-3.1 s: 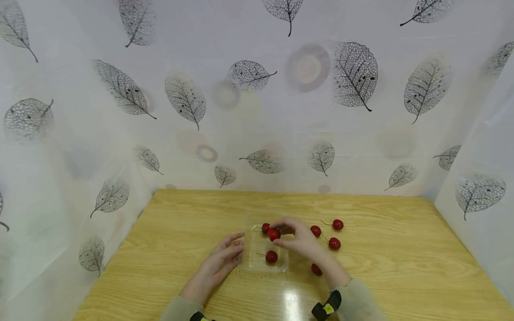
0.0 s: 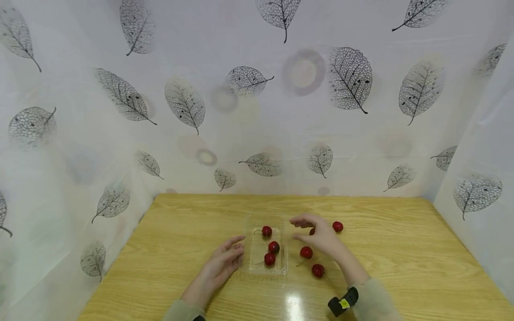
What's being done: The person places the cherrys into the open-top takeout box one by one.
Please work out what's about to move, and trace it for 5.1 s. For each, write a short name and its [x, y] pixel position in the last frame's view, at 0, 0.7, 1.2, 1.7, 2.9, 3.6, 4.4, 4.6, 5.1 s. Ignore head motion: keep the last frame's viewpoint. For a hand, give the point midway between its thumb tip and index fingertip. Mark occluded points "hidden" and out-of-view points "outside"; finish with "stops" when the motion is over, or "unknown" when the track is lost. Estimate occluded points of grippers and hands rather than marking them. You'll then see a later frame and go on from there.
right hand: [291, 229] [314, 222] [328, 219] [339, 219] [342, 225] stops

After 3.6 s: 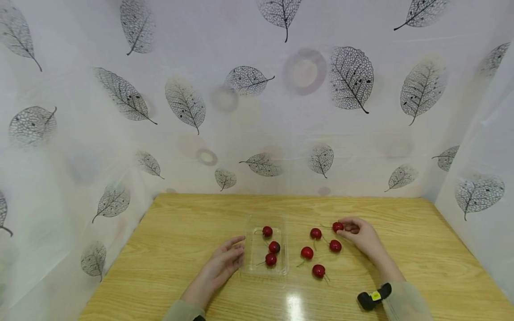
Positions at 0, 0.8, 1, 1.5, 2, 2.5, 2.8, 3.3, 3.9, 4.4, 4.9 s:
red cherry: [338, 227] [338, 227] [338, 227] [338, 225] [328, 220] [317, 219] [310, 219] [300, 223] [288, 231] [278, 232] [274, 233]
right hand: [338, 228] [338, 227] [338, 227] [339, 225] [329, 220] [318, 220] [311, 220] [301, 222] [289, 230] [278, 232] [275, 234]

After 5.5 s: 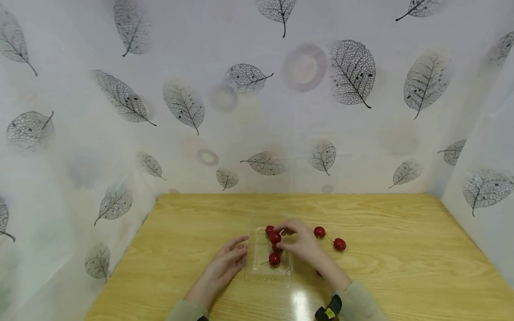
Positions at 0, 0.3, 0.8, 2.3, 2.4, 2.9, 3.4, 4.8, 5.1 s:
red cherry: [275, 237] [274, 240] [272, 242] [260, 243] stops
right hand: [274, 239] [274, 240] [273, 242] [297, 225] [300, 224] [314, 222] [329, 222] [340, 238] [338, 241]

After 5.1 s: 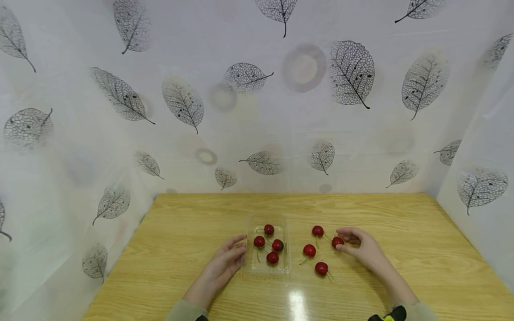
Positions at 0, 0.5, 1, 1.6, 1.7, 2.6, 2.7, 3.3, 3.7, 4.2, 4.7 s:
red cherry: [337, 243] [338, 242] [338, 242] [338, 241] [338, 240] [336, 232] [333, 231] [320, 228] [311, 227] [304, 228] [297, 230]
right hand: [337, 239] [334, 243] [334, 243] [335, 241] [336, 241] [333, 233] [331, 232] [318, 227] [308, 227] [301, 228] [293, 229]

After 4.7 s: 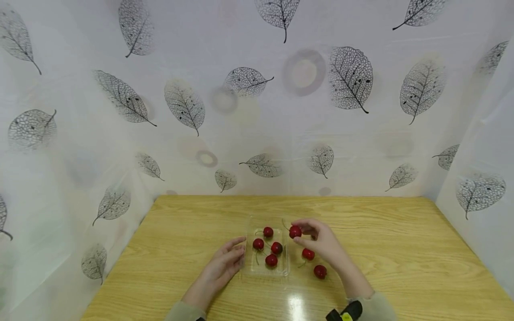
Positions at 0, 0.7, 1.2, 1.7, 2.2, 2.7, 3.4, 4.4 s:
red cherry: [296, 232] [282, 237] [275, 239] [274, 239] [272, 239] [271, 241] [262, 256] [262, 256]
right hand: [292, 231] [279, 237] [272, 239] [272, 239] [270, 241] [269, 241] [270, 240] [287, 229]

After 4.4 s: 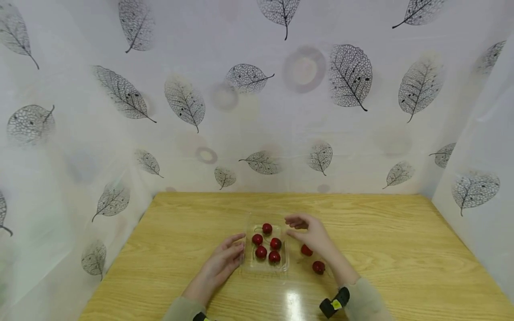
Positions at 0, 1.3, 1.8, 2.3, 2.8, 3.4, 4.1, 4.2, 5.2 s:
red cherry: [316, 231] [316, 231] [316, 231] [316, 231] [315, 231] [315, 230] [315, 229] [315, 229] [305, 215]
right hand: [286, 226] [314, 220] [316, 224] [316, 228] [314, 232] [315, 232] [315, 230] [315, 230] [305, 215]

